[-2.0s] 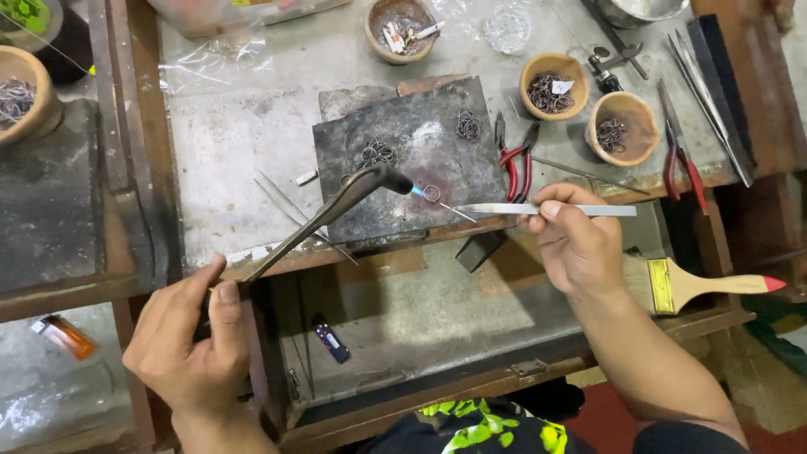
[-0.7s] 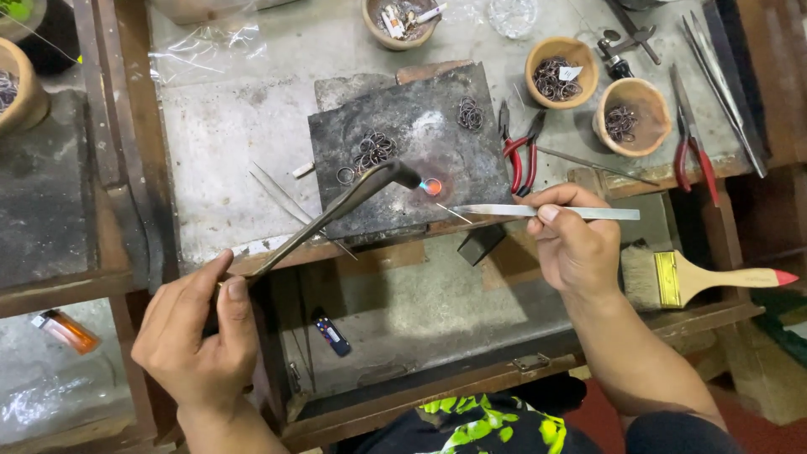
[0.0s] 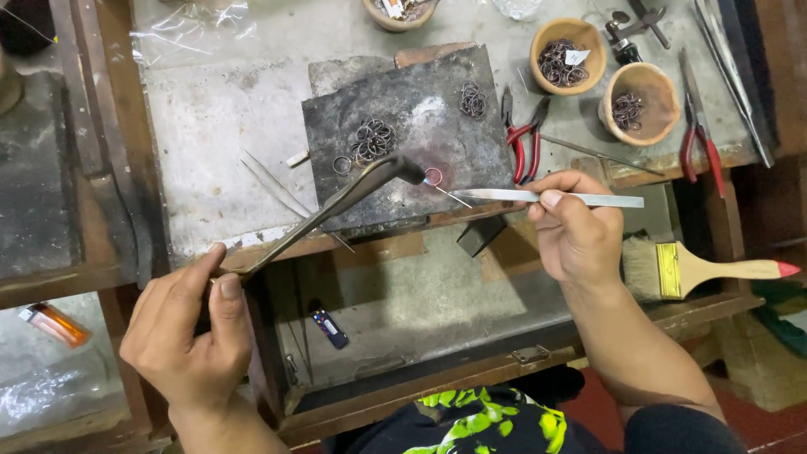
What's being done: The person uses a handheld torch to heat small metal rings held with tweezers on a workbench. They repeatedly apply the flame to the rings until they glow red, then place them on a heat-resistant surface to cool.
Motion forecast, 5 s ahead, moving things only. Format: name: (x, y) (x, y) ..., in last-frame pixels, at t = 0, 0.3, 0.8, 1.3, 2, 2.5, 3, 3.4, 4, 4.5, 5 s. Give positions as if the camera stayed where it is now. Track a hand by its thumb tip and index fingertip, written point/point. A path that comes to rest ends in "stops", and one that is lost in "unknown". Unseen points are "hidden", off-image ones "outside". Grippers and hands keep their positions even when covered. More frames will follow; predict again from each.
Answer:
handheld gas torch: (328, 209) (329, 207) (338, 213) (340, 211) (342, 211) (341, 209) (337, 207) (338, 209) (260, 180) stops
long steel tweezers: (549, 198) (548, 197) (548, 196) (548, 196) (546, 195) (546, 195) (570, 196) (570, 204) (545, 185) (555, 184) (566, 199)
thin solder wire: (454, 197) (454, 197) (455, 198) (453, 196) (453, 195) (453, 195) (476, 159) stops
small metal ring: (432, 177) (432, 177) (432, 177) (432, 177) (432, 177) (432, 177) (432, 177) (432, 177) (432, 177) (451, 181) (464, 208)
left hand: (223, 276)/(221, 252) (226, 272)/(223, 251) (240, 268)/(236, 250) (244, 266)/(240, 251) (248, 264)/(243, 248) (247, 264)/(242, 246) (237, 267)/(234, 249) (240, 267)/(236, 249) (178, 271)/(173, 249) stops
right hand: (545, 194)/(535, 188) (546, 193)/(536, 189) (546, 193)/(534, 188) (545, 191)/(533, 187) (544, 192)/(532, 186) (543, 190)/(531, 186) (562, 189)/(559, 179) (563, 204)/(570, 193) (522, 186)/(521, 174) (554, 180)/(546, 174) (577, 198)/(564, 191)

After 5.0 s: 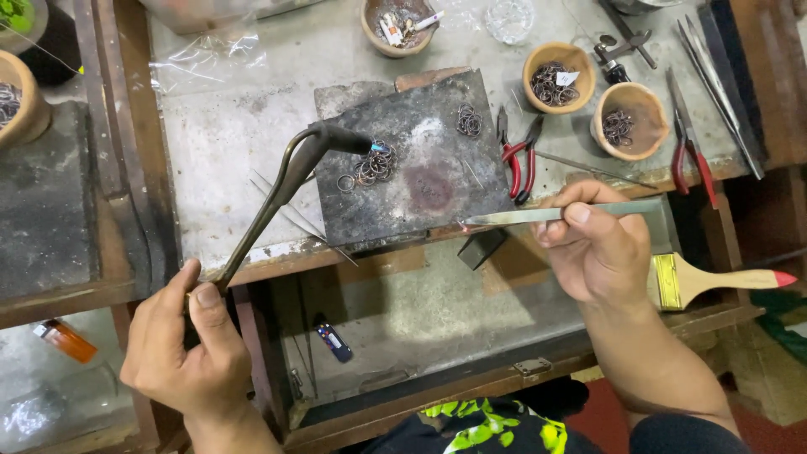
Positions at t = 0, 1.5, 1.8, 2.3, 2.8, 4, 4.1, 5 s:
handheld gas torch: (272, 204) (233, 197) (231, 197) (301, 208) (325, 214) (344, 226) (338, 218) (343, 214)
long steel tweezers: (561, 213) (507, 186) (484, 182) (563, 180) (530, 266) (550, 251) (551, 248) (542, 230)
small metal ring: hidden hidden (391, 160) (440, 178) (446, 191) stops
left hand: (197, 285)/(193, 265) (170, 291)/(161, 269) (168, 293)/(159, 272) (216, 281)/(210, 265) (239, 277)/(233, 261) (256, 280)/(250, 265) (251, 280)/(245, 263) (262, 278)/(249, 261)
right hand: (571, 212)/(559, 206) (491, 188)/(494, 172) (462, 180)/(464, 167) (545, 178)/(542, 167) (513, 270)/(515, 259) (542, 253)/(544, 243) (546, 250)/(544, 240) (540, 236)/(538, 225)

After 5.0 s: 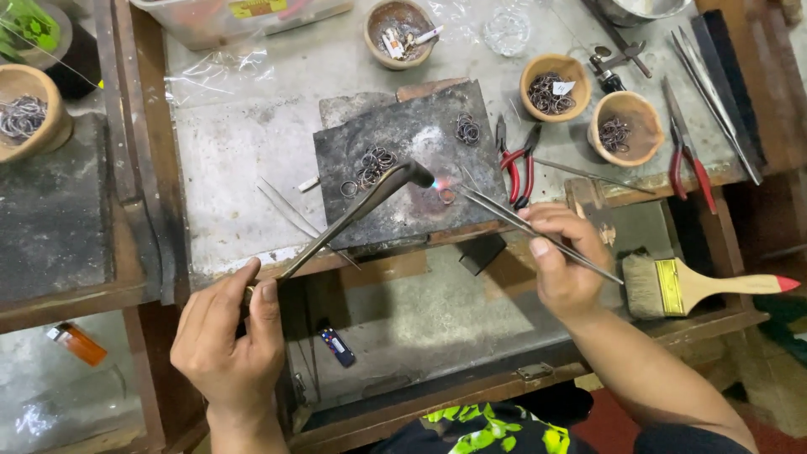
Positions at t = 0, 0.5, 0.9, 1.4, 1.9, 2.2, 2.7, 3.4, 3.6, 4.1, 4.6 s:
handheld gas torch: (345, 219) (362, 211) (356, 225) (355, 220) (347, 215) (345, 212) (351, 214) (348, 214) (351, 216) stops
long steel tweezers: (540, 235) (535, 250) (529, 256) (526, 258) (529, 256) (535, 245) (532, 257) stops
left hand: (268, 280)/(255, 264) (277, 264)/(266, 253) (263, 277)/(257, 261) (265, 273)/(258, 256) (259, 271)/(252, 254) (258, 272)/(249, 255) (264, 271)/(257, 255) (262, 270)/(255, 254) (267, 272)/(260, 255) stops
right hand: (538, 240)/(536, 229) (527, 257)/(529, 245) (515, 260)/(523, 251) (513, 261)/(517, 253) (518, 260)/(520, 247) (524, 244)/(528, 232) (522, 259)/(524, 245) (517, 259)/(518, 247) stops

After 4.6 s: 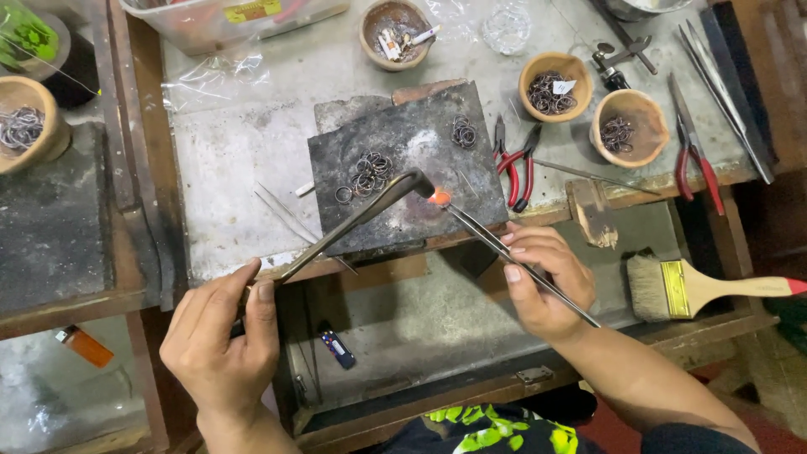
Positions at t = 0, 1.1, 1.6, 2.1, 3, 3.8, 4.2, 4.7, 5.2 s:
handheld gas torch: (347, 224) (344, 226) (339, 225) (337, 223) (331, 221) (342, 222) (361, 221) (319, 211) (319, 219)
left hand: (264, 277)/(259, 267) (255, 280)/(251, 265) (252, 281)/(248, 266) (254, 278)/(249, 265) (247, 278)/(242, 266) (256, 278)/(252, 265) (278, 276)/(273, 261) (237, 276)/(233, 261) (238, 279)/(233, 265)

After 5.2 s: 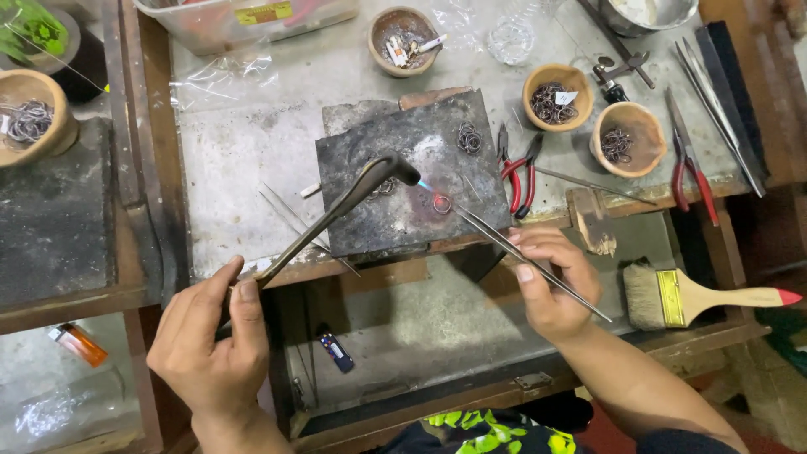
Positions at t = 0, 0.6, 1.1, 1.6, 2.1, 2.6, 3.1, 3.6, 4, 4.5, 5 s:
handheld gas torch: (325, 219) (314, 217) (347, 229) (361, 222) (347, 224) (346, 227) (326, 218) (330, 222) (355, 235) (346, 228) (354, 226)
long steel tweezers: (531, 262) (526, 268) (524, 268) (525, 267) (525, 268) (525, 267) (556, 250) (548, 245) (559, 238) (553, 245) (553, 246)
thin solder wire: (472, 188) (472, 188) (472, 188) (472, 188) (472, 188) (472, 188) (472, 188) (474, 189) (478, 229) (471, 234) (470, 236)
left hand: (244, 278)/(239, 263) (227, 281)/(224, 266) (258, 280)/(257, 267) (279, 274)/(272, 262) (261, 278)/(257, 265) (259, 279)/(256, 266) (244, 278)/(238, 263) (246, 281)/(242, 266) (260, 285)/(258, 270) (260, 281)/(252, 271) (265, 280)/(258, 270)
right hand: (522, 267)/(524, 253) (514, 268)/(513, 254) (513, 267)/(514, 255) (512, 268)/(513, 256) (513, 268)/(512, 256) (512, 267)/(513, 255) (544, 247)/(548, 235) (536, 238)/(536, 229) (555, 236)/(548, 229) (542, 245)/(538, 240) (542, 249)/(539, 240)

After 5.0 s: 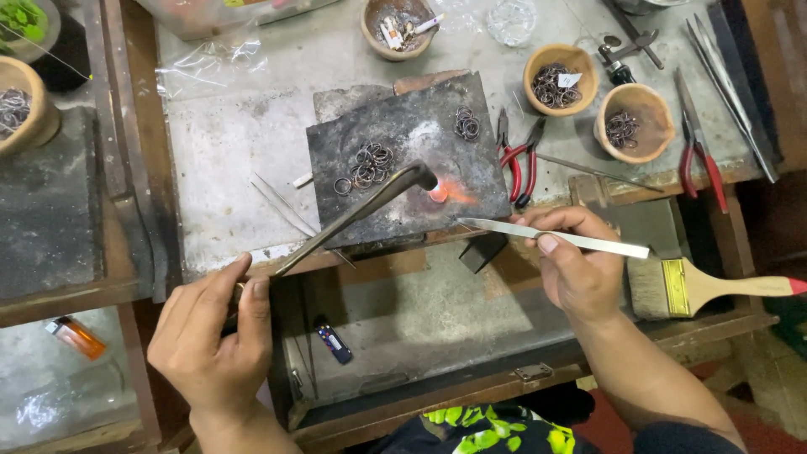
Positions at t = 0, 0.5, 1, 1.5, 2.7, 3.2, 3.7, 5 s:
handheld gas torch: (347, 217) (339, 227) (322, 217) (348, 227) (361, 226) (355, 224) (359, 226) (288, 197)
long steel tweezers: (554, 236) (555, 232) (554, 234) (553, 234) (552, 232) (566, 229) (563, 236) (549, 202)
thin solder wire: (468, 226) (468, 216) (463, 214) (463, 213) (462, 213) (480, 206) (476, 213) (470, 201)
left hand: (254, 274)/(248, 263) (246, 284)/(240, 261) (229, 282)/(221, 257) (257, 278)/(251, 258) (269, 273)/(263, 255) (264, 275)/(257, 258) (267, 275)/(262, 256) (208, 278)/(202, 258)
right hand: (543, 239)/(540, 230) (545, 234)/(541, 225) (542, 235)/(540, 226) (542, 235)/(540, 224) (540, 233)/(538, 222) (556, 231)/(554, 220) (549, 238)/(549, 229) (528, 194)/(519, 191)

